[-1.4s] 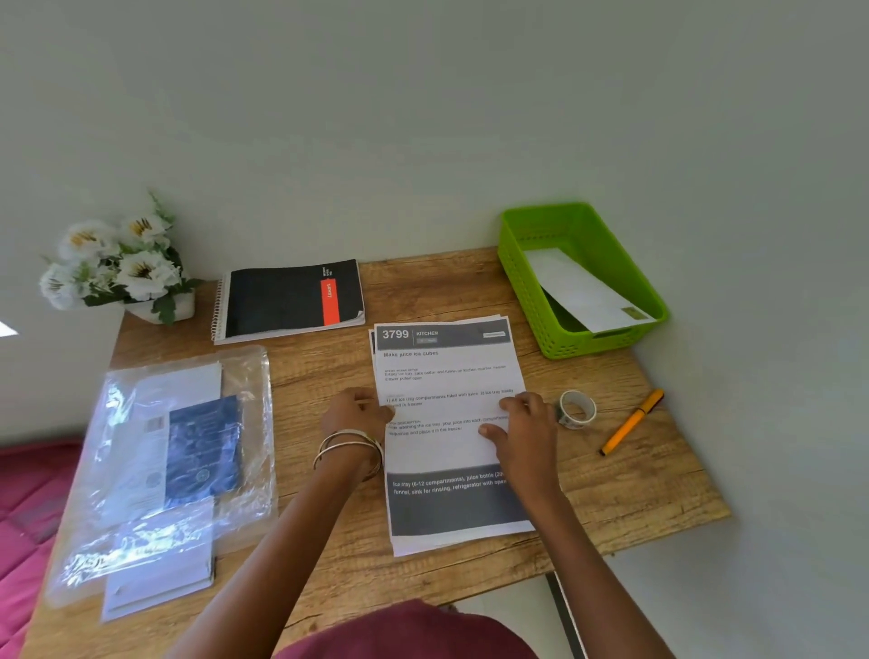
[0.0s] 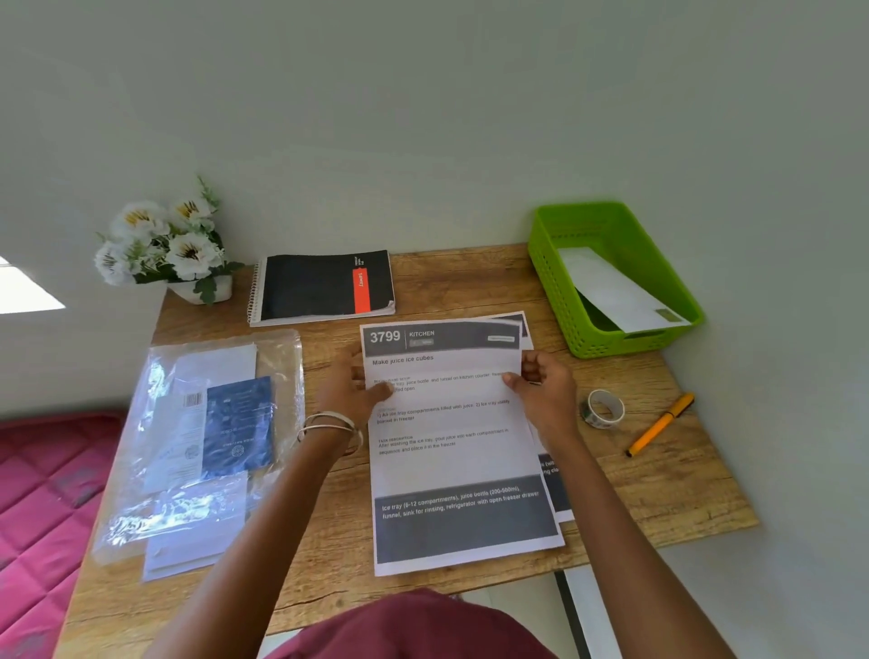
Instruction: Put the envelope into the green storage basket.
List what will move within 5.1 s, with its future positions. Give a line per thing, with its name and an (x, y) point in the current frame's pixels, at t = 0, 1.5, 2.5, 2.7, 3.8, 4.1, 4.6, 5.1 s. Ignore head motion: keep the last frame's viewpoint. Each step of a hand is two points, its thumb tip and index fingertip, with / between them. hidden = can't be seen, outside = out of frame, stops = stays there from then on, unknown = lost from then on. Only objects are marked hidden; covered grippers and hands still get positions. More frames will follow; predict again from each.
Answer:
printed paper sheet numbered 3799: (456, 438) (459, 458) (459, 418) (461, 416) (452, 382) stops
left hand: (391, 385)/(373, 350) (392, 416)/(387, 384) (388, 416)/(394, 392) (393, 415)/(393, 394) (398, 427)/(401, 392) stops
right hand: (504, 379)/(510, 360) (496, 402)/(525, 378) (500, 358)/(513, 347) (520, 391)/(539, 372) (413, 420)/(435, 403) (437, 422)/(456, 416) (500, 435)/(492, 414) (506, 445)/(481, 423)

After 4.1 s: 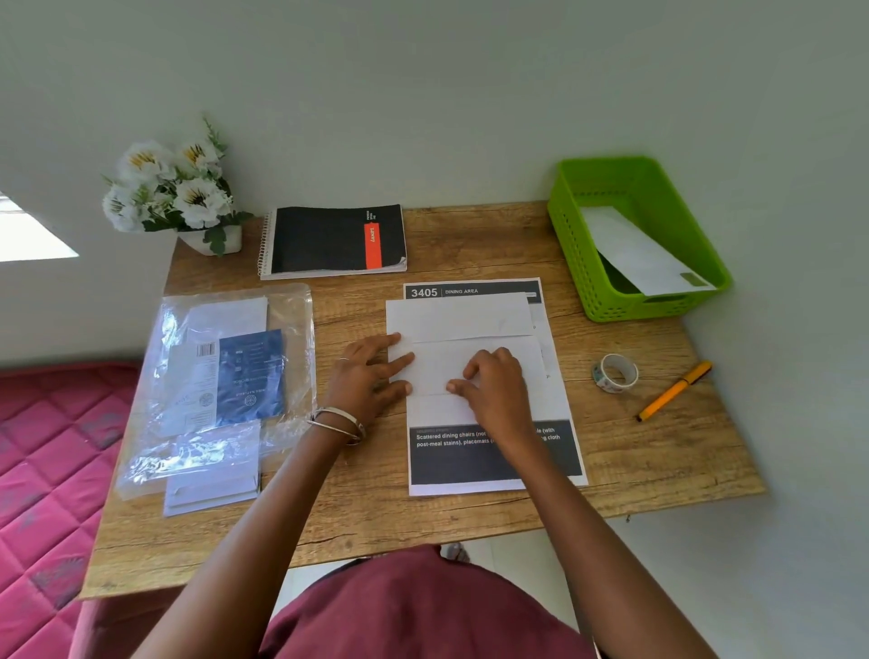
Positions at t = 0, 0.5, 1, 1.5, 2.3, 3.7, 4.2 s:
printed paper sheet numbered 3799: (463, 342) (461, 343) (463, 342) (461, 336) (457, 354) (470, 359) (469, 360)
left hand: (407, 383)/(408, 355) (406, 380)/(409, 359) (412, 380)/(409, 356) (420, 403)/(412, 352) (399, 357)/(383, 320) (412, 377)/(414, 343) (384, 393)/(411, 353)
right hand: (447, 380)/(466, 375) (509, 396)/(502, 375) (514, 406)/(491, 383) (494, 375)/(490, 371) (473, 373)/(471, 348) (500, 379)/(523, 331) (516, 394)/(509, 362)

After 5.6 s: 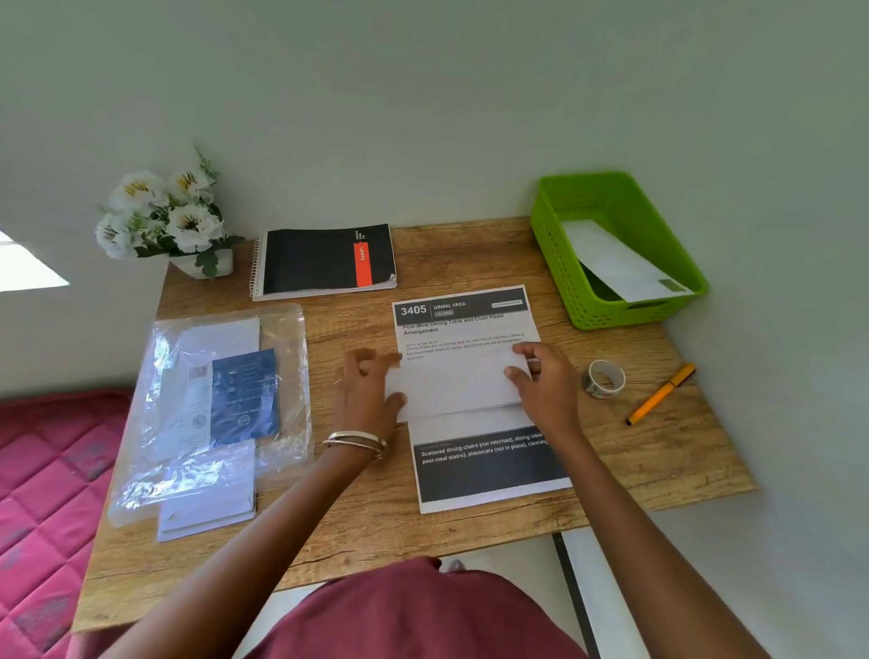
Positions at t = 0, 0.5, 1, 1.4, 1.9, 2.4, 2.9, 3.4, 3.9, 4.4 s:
printed paper sheet numbered 3799: (458, 382) (448, 388) (455, 388) (444, 394) stops
plain white envelope: (209, 466) (209, 466) (209, 466) (209, 466) (209, 466) (205, 472) (178, 485) (172, 457) (348, 407) (440, 412)
left hand: (401, 393)/(396, 354) (406, 404)/(405, 368) (383, 427)/(385, 394) (245, 499)/(251, 485) (159, 537)/(169, 496) (179, 530)/(173, 479) (175, 529)/(171, 476) (179, 531)/(181, 472) (158, 412)/(175, 386) (394, 408)/(400, 396)
right hand: (508, 368)/(513, 347) (465, 398)/(461, 375) (508, 400)/(512, 373) (398, 454)/(395, 447) (255, 514)/(230, 505) (232, 501)/(227, 502) (212, 548)/(216, 539) (189, 395)/(171, 377) (426, 364)/(411, 326) (523, 356)/(543, 344)

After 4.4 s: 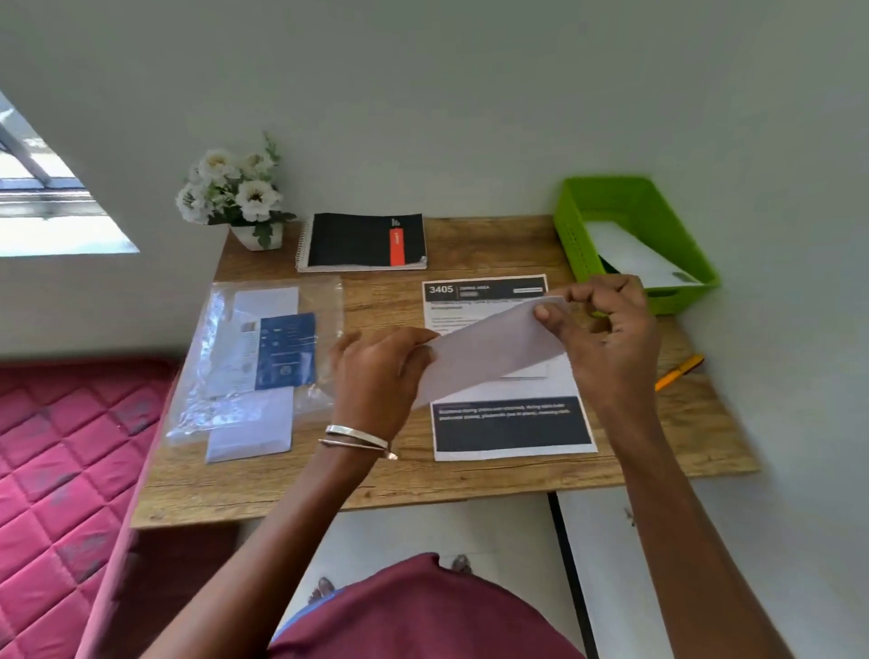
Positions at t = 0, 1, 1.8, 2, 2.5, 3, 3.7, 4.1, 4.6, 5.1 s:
printed paper sheet numbered 3799: (523, 371) hidden hidden hidden (479, 359) (474, 351) (496, 327) (498, 324) (488, 332) (455, 360)
plain white envelope: (464, 356) (421, 361) (392, 375) (388, 377) (345, 367) (334, 367) (329, 369) (340, 375) (357, 372) (360, 371)
left hand: (425, 347)/(431, 338) (382, 322)/(398, 316) (445, 405)/(438, 311) (440, 400)/(435, 319) (405, 375)/(396, 311) (396, 373)/(382, 311) (394, 373)/(380, 305) (409, 380)/(393, 306) (423, 389)/(407, 307) (430, 388)/(414, 308)
right hand: (540, 303)/(558, 292) (512, 334)/(497, 328) (459, 353)/(456, 334) (456, 357)/(454, 343) (506, 352)/(548, 345) (519, 330)/(529, 333) (556, 321)/(567, 312) (558, 304)/(564, 295) (523, 307)/(548, 288) (446, 332)/(447, 322)

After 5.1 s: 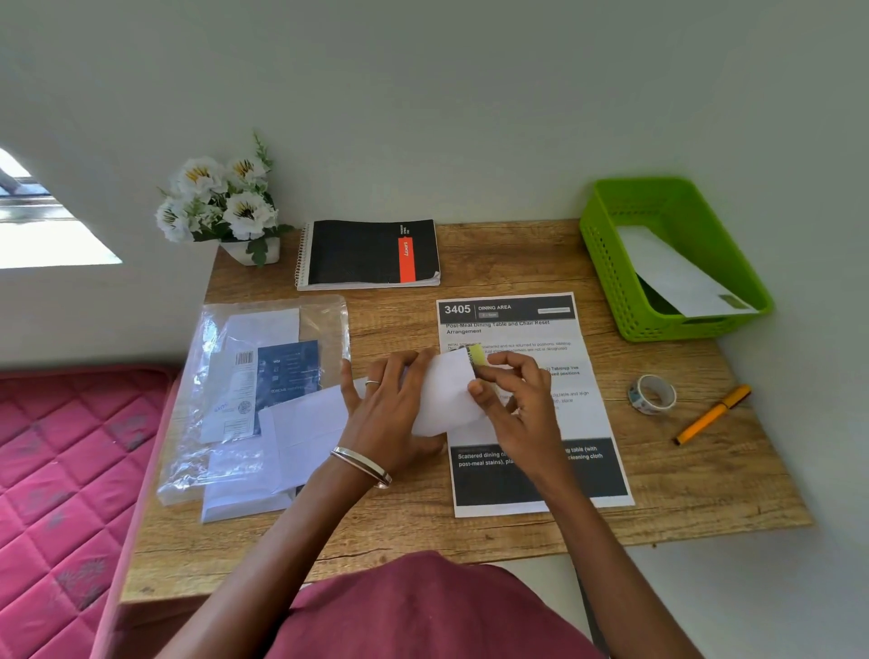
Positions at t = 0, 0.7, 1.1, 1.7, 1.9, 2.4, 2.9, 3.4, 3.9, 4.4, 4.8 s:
plain white envelope: (369, 417) (403, 406) (402, 414) (424, 376) (440, 323) (458, 329) (472, 379) (461, 375) (459, 379) stops
small roll of stamp stickers: (652, 394) (652, 394) (652, 394) (652, 394) (652, 394) (652, 394) (652, 394) (652, 394) (652, 394) (650, 394) (590, 392)
left hand: (449, 437)/(429, 345) (445, 380)/(424, 330) (424, 358)/(423, 345) (459, 282)/(459, 292) (427, 223)/(431, 237) (367, 257)/(366, 236) (391, 374)/(370, 346) (429, 394)/(440, 357) (465, 405)/(472, 386) (536, 412)/(540, 400) (567, 382)/(586, 356)
right hand: (469, 382)/(468, 365) (474, 395)/(502, 358) (504, 376)/(501, 369) (519, 361)/(499, 361) (510, 366)/(482, 380) (532, 362)/(544, 334) (549, 368)/(563, 331) (531, 381)/(523, 358) (533, 398)/(523, 384) (641, 417)/(646, 402) (590, 411)/(589, 396)

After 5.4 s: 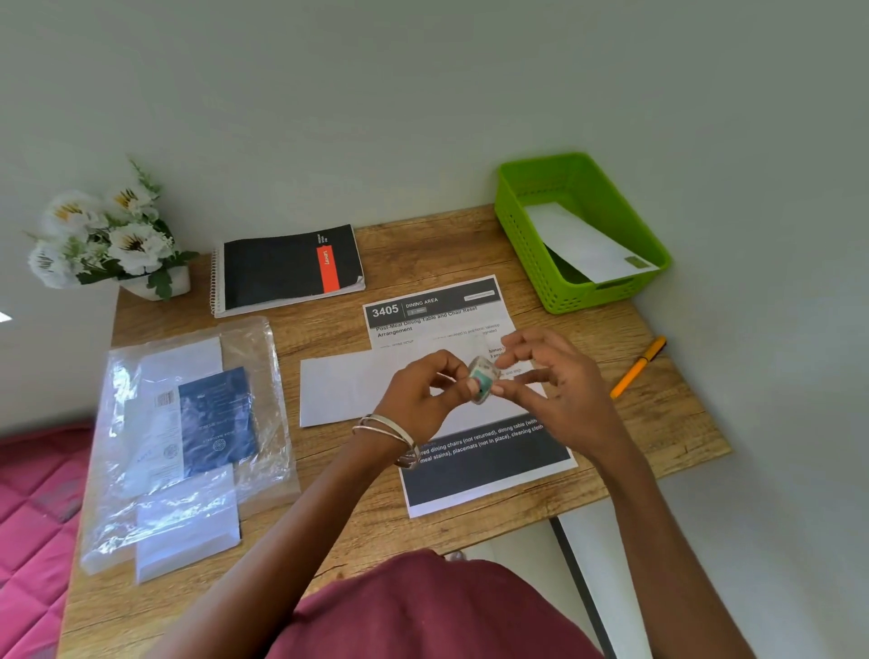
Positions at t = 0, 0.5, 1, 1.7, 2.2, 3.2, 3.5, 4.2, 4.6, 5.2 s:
small roll of stamp stickers: (481, 379) (476, 381) (482, 389) (493, 378) (563, 348) stops
small stamp sticker: hidden hidden (504, 368) (580, 338) (638, 352) (496, 357) (477, 365) (456, 365) stops
left hand: (475, 379)/(469, 382) (472, 384)/(467, 384) (471, 391)/(469, 390) (490, 383)/(484, 378) (555, 360)/(555, 350) (481, 345)/(486, 359) (467, 347)/(472, 358) (448, 358)/(447, 345) (433, 350)/(426, 335) (434, 335)/(437, 335)
right hand: (493, 383)/(495, 361) (499, 376)/(498, 369) (512, 362)/(512, 368) (593, 346)/(584, 345) (648, 361)/(640, 358) (513, 362)/(520, 352) (499, 363)/(500, 359) (500, 359)/(497, 343) (447, 373)/(474, 353) (466, 354)/(464, 349)

